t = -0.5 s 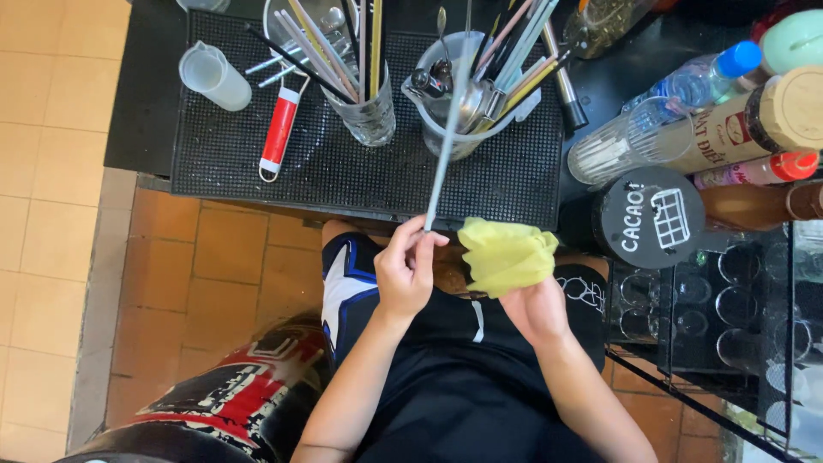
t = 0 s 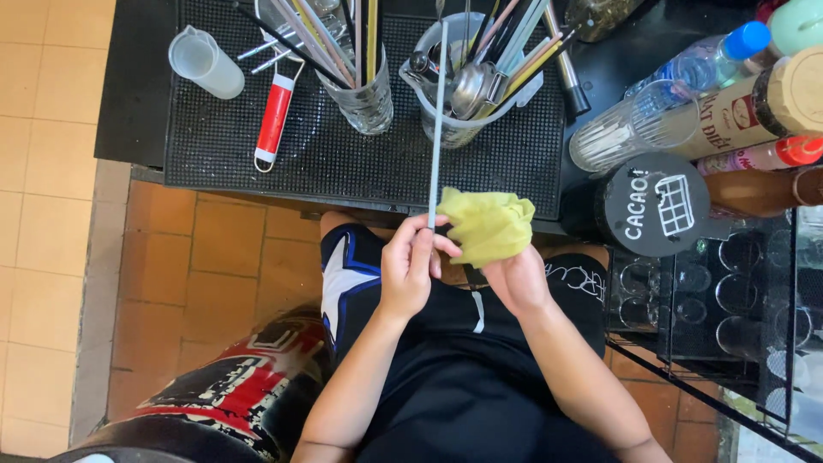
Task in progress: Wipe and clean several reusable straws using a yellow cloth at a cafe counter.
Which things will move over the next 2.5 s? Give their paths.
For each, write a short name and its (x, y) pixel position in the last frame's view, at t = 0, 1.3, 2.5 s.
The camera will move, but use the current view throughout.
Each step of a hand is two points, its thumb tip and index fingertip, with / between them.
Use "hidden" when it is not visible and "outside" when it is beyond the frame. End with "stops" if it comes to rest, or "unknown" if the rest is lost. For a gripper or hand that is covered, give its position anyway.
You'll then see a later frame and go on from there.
light blue straw: (438, 129) (540, 239) (554, 222)
yellow cloth: (487, 225) (596, 190) (588, 206)
left hand: (431, 231)/(444, 223) (478, 297)/(475, 301) (447, 275)/(448, 302)
right hand: (508, 217)/(473, 204) (605, 178)/(585, 170) (603, 195)/(579, 187)

